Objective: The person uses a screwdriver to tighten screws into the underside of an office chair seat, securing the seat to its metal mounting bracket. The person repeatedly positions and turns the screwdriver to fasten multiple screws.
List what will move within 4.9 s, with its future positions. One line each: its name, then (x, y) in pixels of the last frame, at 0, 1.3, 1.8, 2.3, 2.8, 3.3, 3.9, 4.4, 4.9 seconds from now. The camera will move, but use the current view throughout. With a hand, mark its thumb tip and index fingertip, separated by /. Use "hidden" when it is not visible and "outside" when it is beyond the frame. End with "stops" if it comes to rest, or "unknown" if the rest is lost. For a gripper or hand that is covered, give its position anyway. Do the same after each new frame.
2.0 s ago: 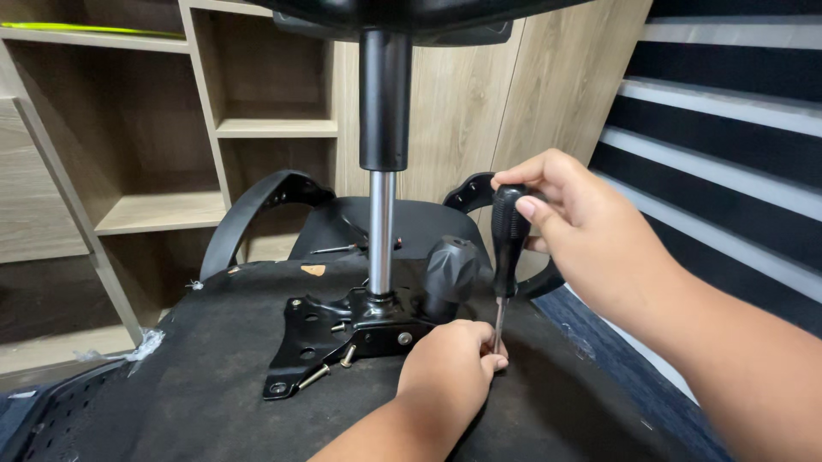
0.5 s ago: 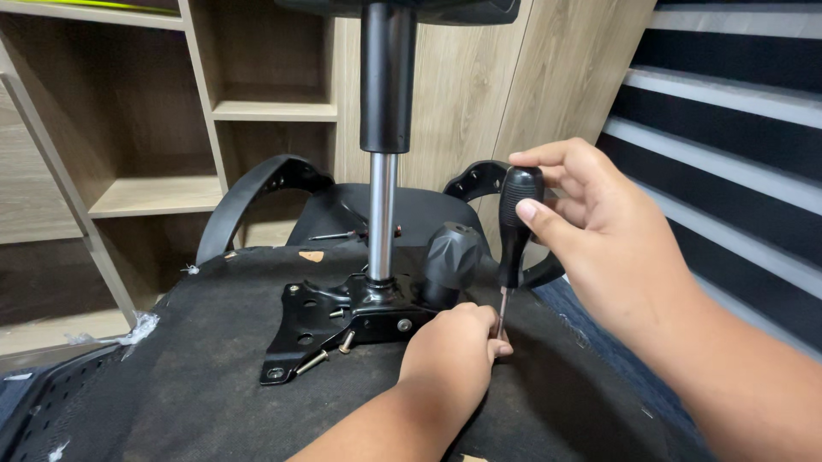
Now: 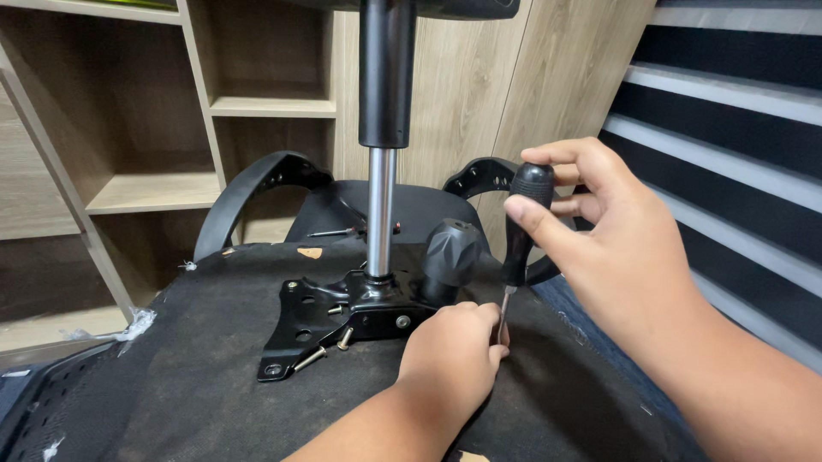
black-handled flathead screwdriver: (519, 246) (506, 245) (498, 249) (486, 257) (511, 281) (592, 344) (631, 340) (611, 346) (549, 356)
left hand: (504, 353)/(497, 343) (498, 348)/(493, 340) (496, 344)/(493, 343) (499, 347)/(491, 343) (489, 346)/(493, 345) (501, 361)/(501, 336) (499, 399)/(477, 325) (398, 348)/(451, 322) (326, 313)/(335, 305)
right hand: (516, 212)/(528, 166) (512, 203)/(507, 169) (473, 211)/(490, 179) (454, 226)/(488, 189) (468, 280)/(514, 271) (534, 330)/(553, 335) (669, 287)/(647, 317) (669, 302)/(639, 326) (583, 327)/(566, 336)

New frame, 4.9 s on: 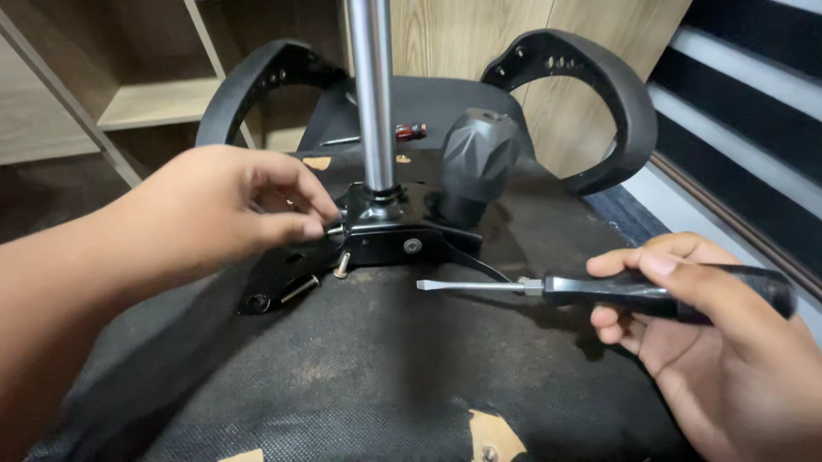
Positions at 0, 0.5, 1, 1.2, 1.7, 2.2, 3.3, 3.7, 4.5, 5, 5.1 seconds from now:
black-handled flathead screwdriver: (610, 291) (592, 293) (591, 294) (594, 293) (589, 291) (594, 291) (594, 297) (594, 296) (590, 297) stops
silver screw: (342, 264) (341, 262) hidden hidden hidden hidden (235, 424) hidden hidden hidden hidden
left hand: (321, 236)/(334, 226) (339, 271)/(336, 260) (347, 282)/(321, 266) (349, 282)/(329, 262) (336, 262)/(334, 234) (334, 288)/(336, 270) outside/(245, 430) (357, 451)/(400, 419) (396, 458)/(481, 458) (391, 416)/(381, 384) (388, 418)/(372, 394)
right hand: (667, 256)/(638, 266) (660, 263)/(637, 273) (650, 261)/(631, 272) (649, 261)/(626, 273) (644, 260)/(609, 275) (654, 259)/(618, 271) (652, 262)/(615, 279) (657, 263)/(617, 279) (653, 262)/(609, 279) (641, 258)/(592, 276) (640, 259)/(591, 277)

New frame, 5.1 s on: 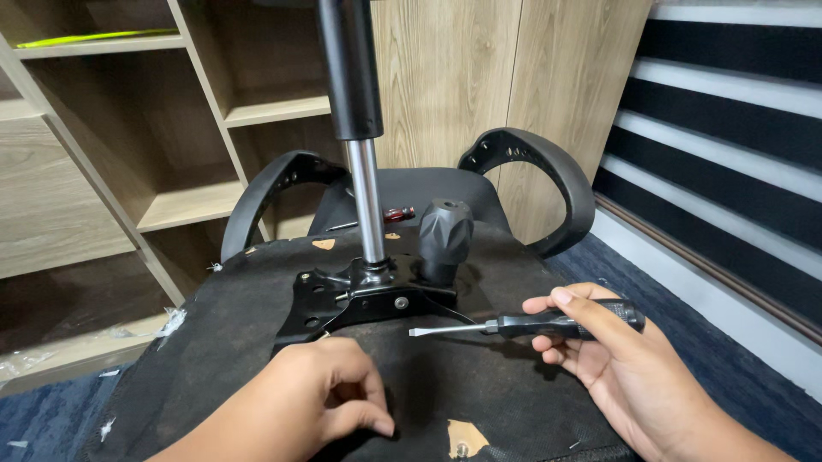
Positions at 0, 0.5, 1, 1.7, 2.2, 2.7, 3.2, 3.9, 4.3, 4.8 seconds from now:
black-handled flathead screwdriver: (532, 323) (532, 325) (531, 325) (531, 324) (530, 313) (540, 298) (549, 302) (603, 291) (601, 276) (594, 280)
silver screw: hidden (393, 379) (387, 380) (460, 434) (451, 394) (452, 362) (453, 376) (455, 386) (456, 393) (440, 419)
left hand: (387, 431)/(374, 415) (376, 373)/(391, 361) (377, 361)/(377, 365) (463, 422)/(445, 409) (452, 383)/(442, 374) (450, 351)/(442, 346) (453, 373)/(442, 363) (445, 418)/(435, 398) (457, 406)/(442, 389) (437, 433)/(432, 418)
right hand: (563, 291)/(535, 310) (563, 290)/(534, 310) (565, 291)/(536, 310) (565, 289)/(540, 308) (563, 276)/(547, 294) (570, 259)/(556, 277) (564, 301)/(556, 278) (629, 283)/(613, 259) (631, 252)/(612, 239) (621, 243)/(602, 225)

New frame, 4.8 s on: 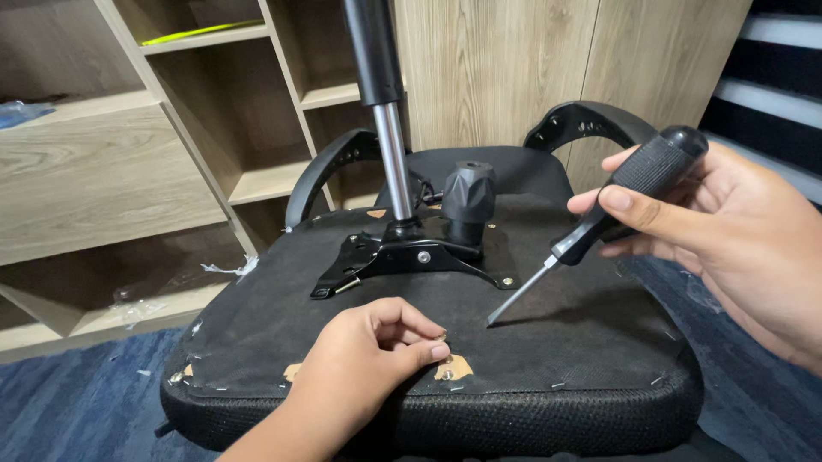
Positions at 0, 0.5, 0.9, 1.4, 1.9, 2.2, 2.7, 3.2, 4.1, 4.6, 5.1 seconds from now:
black-handled flathead screwdriver: (595, 226) (577, 239) (568, 243) (567, 247) (574, 247) (587, 241) (619, 220) (622, 197) (509, 199) (479, 195) (475, 196)
silver screw: (444, 344) (452, 352) (452, 360) (444, 361) (453, 364) (463, 351) (484, 346) (478, 347) (456, 347) hidden hidden
left hand: (439, 353)/(438, 344) (454, 366)/(443, 357) (452, 370)/(443, 360) (444, 368)/(436, 367) (451, 374)/(445, 362) (460, 361)/(449, 354) (475, 344)/(467, 343) (474, 356)/(474, 346) (457, 352)/(452, 346) (474, 349)/(458, 349) (466, 355)/(454, 351)
right hand: (617, 187)/(611, 175) (600, 196)/(587, 183) (590, 205)/(577, 190) (583, 215)/(579, 195) (591, 208)/(588, 194) (613, 194)/(600, 192) (650, 161)/(640, 155) (652, 137)/(643, 133) (519, 150)/(514, 91) (498, 143)/(491, 54) (491, 168)/(460, 52)

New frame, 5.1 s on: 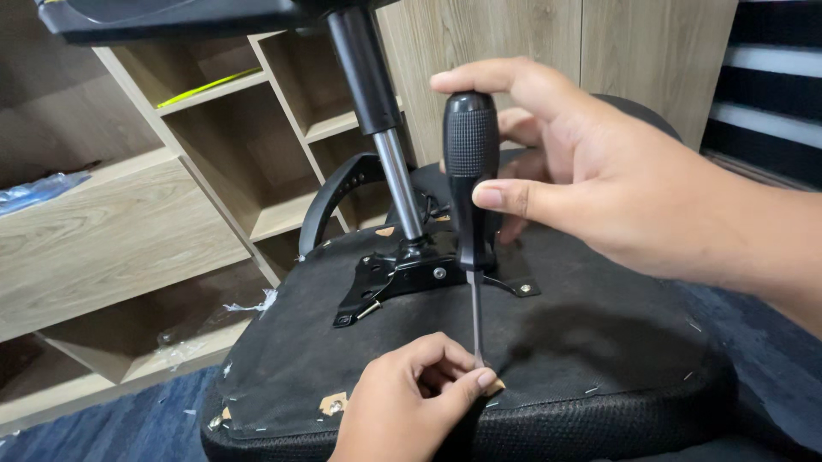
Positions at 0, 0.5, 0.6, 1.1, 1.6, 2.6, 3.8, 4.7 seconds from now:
black-handled flathead screwdriver: (473, 225) (475, 226) (474, 226) (469, 226) (474, 208) (490, 203) (478, 203) (466, 217)
left hand: (490, 378)/(479, 375) (486, 376)/(483, 372) (485, 375)/(484, 369) (484, 373)/(482, 366) (489, 364)/(482, 358) (505, 380)/(486, 385) (486, 365)/(493, 357) (507, 239)/(483, 208)
right hand: (484, 196)/(439, 91) (478, 198)/(442, 92) (476, 198)/(440, 94) (472, 175)/(435, 91) (497, 107)/(450, 78) (511, 88)/(472, 77) (482, 94)/(469, 81) (481, 113)/(457, 100)

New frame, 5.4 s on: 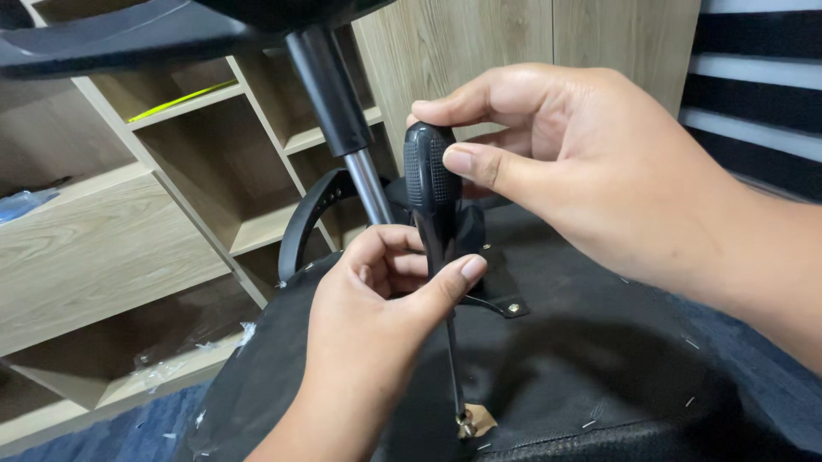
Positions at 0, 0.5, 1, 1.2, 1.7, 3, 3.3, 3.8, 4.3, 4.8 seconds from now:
left hand: (472, 268)/(441, 252) (470, 276)/(442, 255) (453, 275)/(466, 258) (457, 285)/(468, 264) (455, 276)/(467, 257) (486, 303)/(461, 264) (467, 291)/(453, 244) (480, 294)/(460, 256) (468, 289)/(446, 247) (475, 303)/(465, 259)
right hand: (453, 162)/(417, 125) (464, 171)/(425, 121) (466, 157)/(427, 122) (454, 168)/(419, 127) (445, 170)/(416, 128) (432, 196)/(412, 136) (427, 217)/(388, 137) (426, 202)/(391, 132) (434, 179)/(410, 132) (448, 161)/(438, 143)

